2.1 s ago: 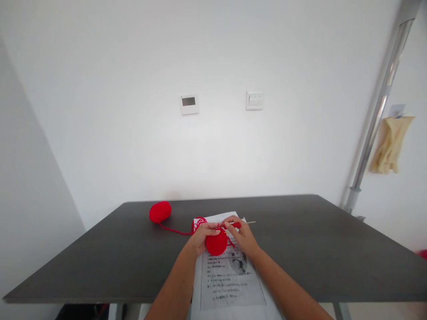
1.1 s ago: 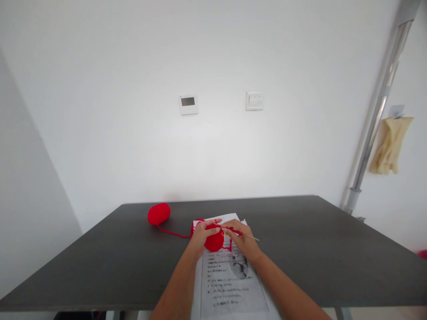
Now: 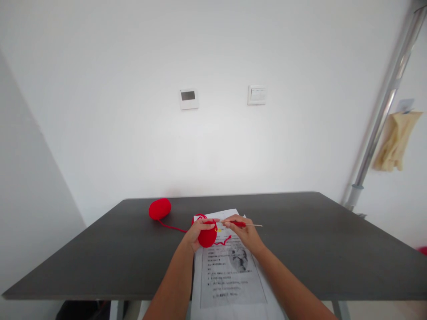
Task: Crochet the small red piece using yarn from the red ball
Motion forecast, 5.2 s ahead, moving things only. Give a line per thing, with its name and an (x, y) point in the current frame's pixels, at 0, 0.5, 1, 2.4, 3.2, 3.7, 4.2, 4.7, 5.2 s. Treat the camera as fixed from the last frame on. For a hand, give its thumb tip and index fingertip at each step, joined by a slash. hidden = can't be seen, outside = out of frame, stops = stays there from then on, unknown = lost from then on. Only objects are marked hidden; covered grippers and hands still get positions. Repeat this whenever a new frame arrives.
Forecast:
small red crochet piece: (207, 236) (208, 236) (211, 235) (207, 238) (206, 238) (207, 238) (209, 238) (214, 237) (217, 240)
red-handled crochet hook: (240, 224) (240, 223) (243, 222) (244, 221) (244, 221) (243, 222) (245, 219) (245, 217) (239, 227)
left hand: (215, 225)/(218, 220) (215, 226)/(218, 221) (218, 225)/(219, 219) (214, 227)/(217, 222) (215, 228)/(217, 223) (215, 226)/(217, 222) (217, 227)/(218, 223) (220, 227)/(221, 223) (223, 229)/(223, 213)
right hand: (227, 223)/(224, 224) (228, 222)/(226, 224) (230, 221)/(228, 223) (230, 223)/(228, 225) (231, 221)/(230, 224) (230, 223)/(227, 225) (233, 219)/(231, 222) (233, 216)/(230, 218) (225, 228)/(224, 227)

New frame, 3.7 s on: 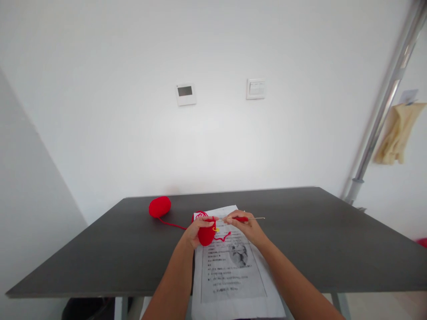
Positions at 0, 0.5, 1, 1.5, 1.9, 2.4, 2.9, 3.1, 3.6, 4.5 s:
small red crochet piece: (206, 235) (207, 235) (213, 234) (215, 237) (216, 236) (217, 238) (217, 237) (218, 236) stops
red-handled crochet hook: (242, 219) (244, 216) (243, 214) (237, 224) (235, 227) (237, 228) (236, 230) (236, 226) (239, 223) (244, 215)
left hand: (214, 223)/(216, 219) (215, 224)/(216, 220) (219, 224)/(219, 220) (222, 226)/(221, 210) (223, 225)/(220, 208) (224, 227)/(222, 210) (225, 226)/(220, 208) (224, 225)/(219, 206) (222, 221)/(216, 205) (221, 221)/(217, 204)

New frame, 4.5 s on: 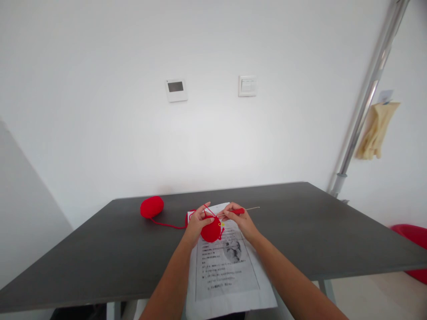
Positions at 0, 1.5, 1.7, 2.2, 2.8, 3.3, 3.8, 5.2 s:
red-handled crochet hook: (238, 212) (225, 228) (224, 227) (225, 224) (221, 229) (222, 226) (225, 219) (230, 219)
right hand: (225, 211)/(225, 214) (216, 223)/(212, 225) (216, 222)/(212, 224) (216, 220)/(213, 223) (214, 223)/(211, 226) (215, 222)/(211, 224) (219, 215)/(215, 219) (219, 217)/(217, 218)

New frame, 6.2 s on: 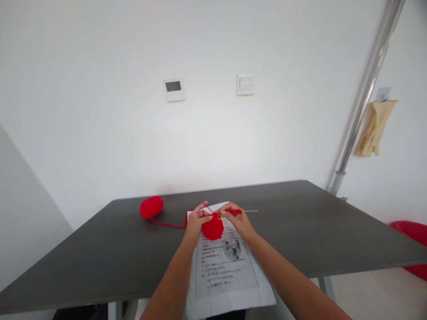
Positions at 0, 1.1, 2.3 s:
red-handled crochet hook: (236, 212) (233, 215) (230, 223)
right hand: (222, 211)/(221, 213) (220, 214)/(219, 218) (220, 220)/(217, 220)

